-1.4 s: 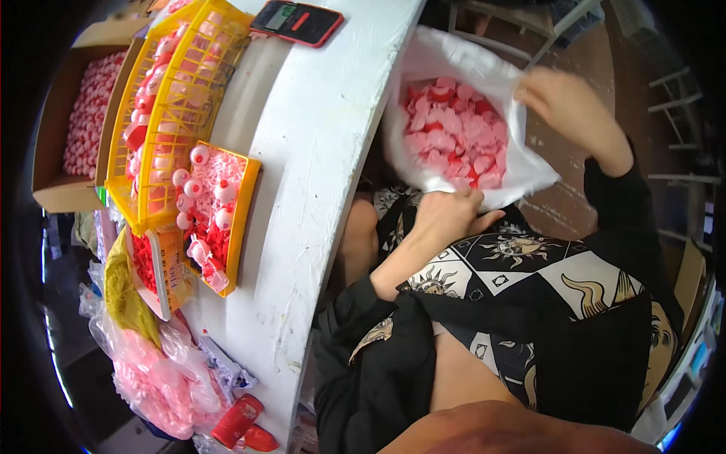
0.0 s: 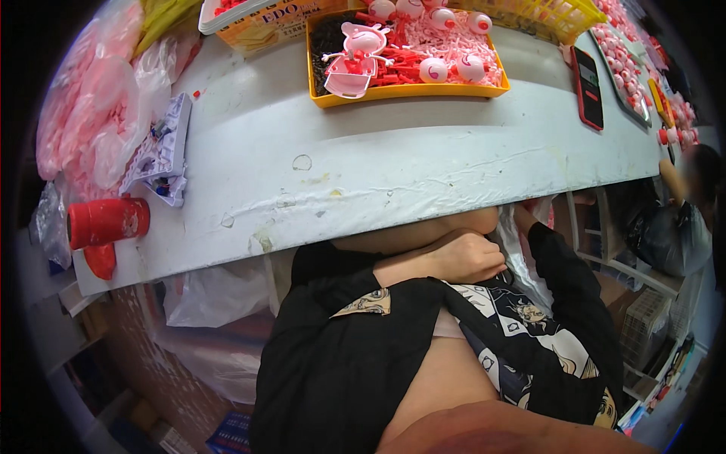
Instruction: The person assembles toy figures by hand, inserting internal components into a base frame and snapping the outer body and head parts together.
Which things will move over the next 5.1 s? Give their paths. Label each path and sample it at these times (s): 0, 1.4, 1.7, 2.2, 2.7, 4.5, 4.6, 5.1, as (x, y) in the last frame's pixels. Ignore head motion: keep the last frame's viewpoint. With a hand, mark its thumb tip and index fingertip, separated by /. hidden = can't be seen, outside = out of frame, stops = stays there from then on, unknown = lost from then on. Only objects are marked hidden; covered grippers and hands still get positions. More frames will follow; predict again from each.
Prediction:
white plastic bag of pink parts: (522, 252) (538, 261) (540, 266) (542, 252) (533, 232) stops
bunch of pink toy shells: hidden (560, 233) (560, 225) (607, 214) (225, 94) (244, 93) stops
pig toy front half with inner parts: (355, 59) (355, 59) (355, 59) (355, 59) (355, 59) (392, 92) (398, 117) (413, 136)
left hand: (501, 269)/(495, 264) (499, 263)/(498, 258) (498, 262)/(497, 257) (502, 262)/(497, 257) (495, 257)/(488, 253) (393, 139)/(385, 138) (400, 166)/(398, 162) (412, 177)/(407, 172)
right hand: (502, 212)/(498, 194) (551, 253)/(568, 212) (556, 248)/(558, 212) (599, 246)/(613, 195) (224, 109)/(219, 74) (437, 119)/(400, 101) (448, 135)/(404, 119) (445, 152)/(408, 136)

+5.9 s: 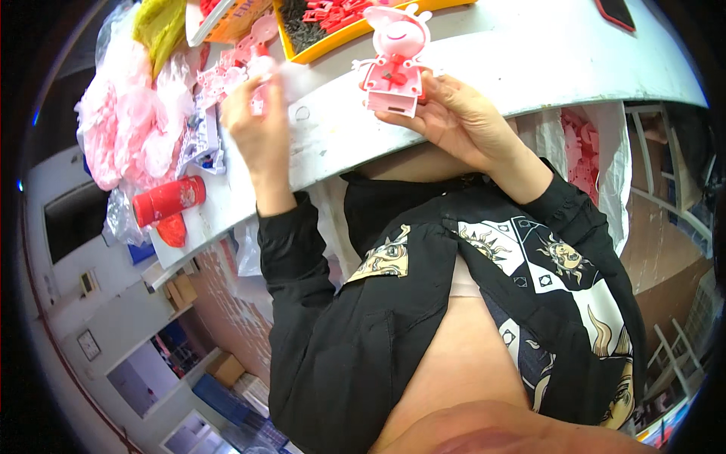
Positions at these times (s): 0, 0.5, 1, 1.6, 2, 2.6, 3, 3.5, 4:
pig toy front half with inner parts: (395, 61) (393, 62) (399, 58) (386, 60) (385, 61) (384, 61) (383, 62) (382, 62) (378, 66)
pink and red toy back shell: (278, 82) (321, 114) (326, 98) (322, 69) (332, 68) (333, 68) (333, 69) (323, 67) (330, 70)
left hand: (277, 80)/(263, 82) (321, 91)/(309, 74) (346, 122)/(321, 100) (333, 120)/(303, 78) (345, 121)/(308, 78) unknown
right hand: (434, 67)/(396, 66) (426, 74)/(389, 69) (426, 74)/(390, 56) (385, 102)/(377, 61) (381, 106)/(375, 64) (383, 107)/(375, 63) unknown

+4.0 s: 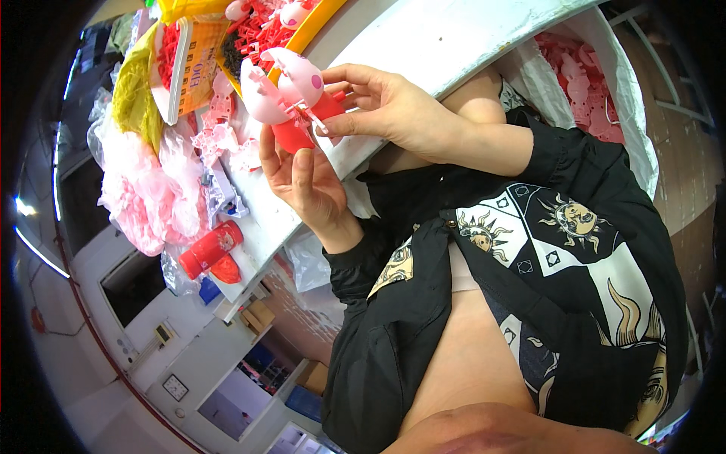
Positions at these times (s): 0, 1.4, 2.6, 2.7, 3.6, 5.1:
pig toy front half with inner parts: (309, 89) (311, 93) (364, 130) (398, 163) (461, 206) (404, 137)
pink and red toy back shell: (276, 109) (287, 105) (362, 139) (395, 170) (456, 209) hidden
left hand: (300, 154)/(261, 124) (305, 143)/(277, 117) (380, 154)/(328, 129) (414, 189)/(372, 153) (458, 229)/(449, 189) (418, 173)/(392, 129)
right hand: (325, 132)/(309, 89) (335, 126)/(310, 87) (371, 139)/(358, 82) (412, 154)/(375, 76) (477, 217)/(470, 187) (398, 120)/(384, 110)

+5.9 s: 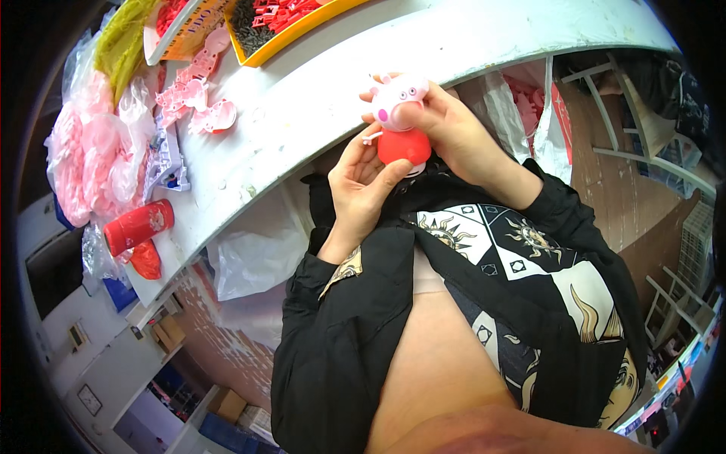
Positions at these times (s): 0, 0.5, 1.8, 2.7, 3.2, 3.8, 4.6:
left hand: (408, 165)/(387, 123) (404, 169)/(387, 128) (418, 158)/(407, 124) (434, 156)/(406, 111) (432, 152)/(400, 114) (433, 151)/(409, 118) (430, 165)/(410, 133)
right hand: (397, 112)/(383, 83) (411, 116)/(386, 84) (439, 82)/(395, 82) (390, 142)/(378, 88) (387, 137)/(386, 72) (404, 129)/(384, 84) (422, 109)/(390, 69)

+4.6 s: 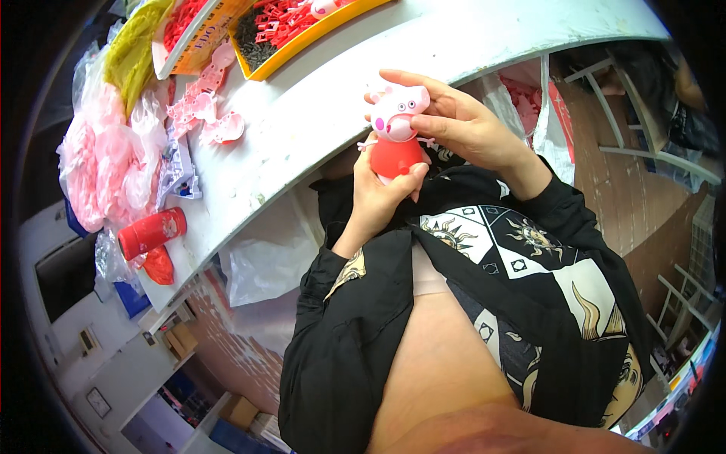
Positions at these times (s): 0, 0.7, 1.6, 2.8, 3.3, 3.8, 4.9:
pig toy front half with inner parts: (396, 132) (406, 131) (457, 64) outside outside (447, 21) (357, 53)
left hand: (428, 169)/(408, 138) (441, 164)/(422, 144) (459, 174)/(456, 140) (392, 77)/(374, 75) (345, 84)/(327, 81) (414, 158)/(410, 146) (390, 85)/(347, 62)
right hand: (414, 115)/(384, 79) (391, 133)/(391, 85) (491, 37)/(445, 29) outside outside outside (349, 46)/(353, 18)

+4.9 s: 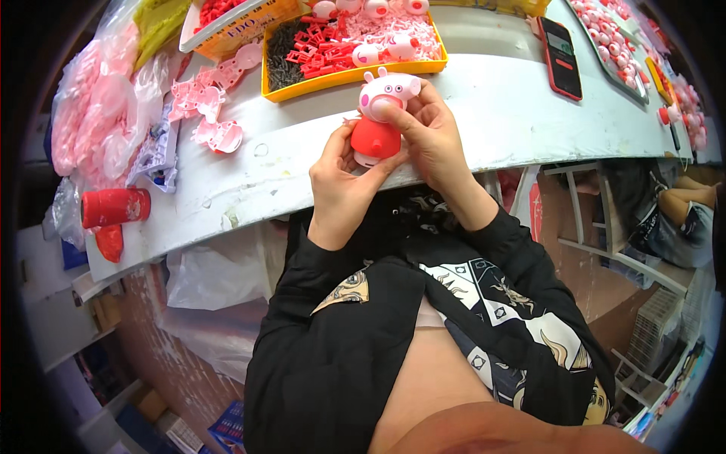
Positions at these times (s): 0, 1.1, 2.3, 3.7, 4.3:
pig toy front half with inner parts: (381, 116) (383, 122) (364, 129) (358, 157) (364, 152)
pink and red toy back shell: hidden hidden (361, 128) (355, 153) (262, 99)
left hand: (397, 158)/(366, 119) (390, 160)/(356, 130) (336, 181)/(352, 129) (342, 195)/(381, 168) (238, 147)/(263, 88)
right hand: (380, 110)/(392, 79) (365, 116)/(386, 81) (366, 170)/(371, 105) (363, 188)/(353, 169) (371, 184)/(361, 146)

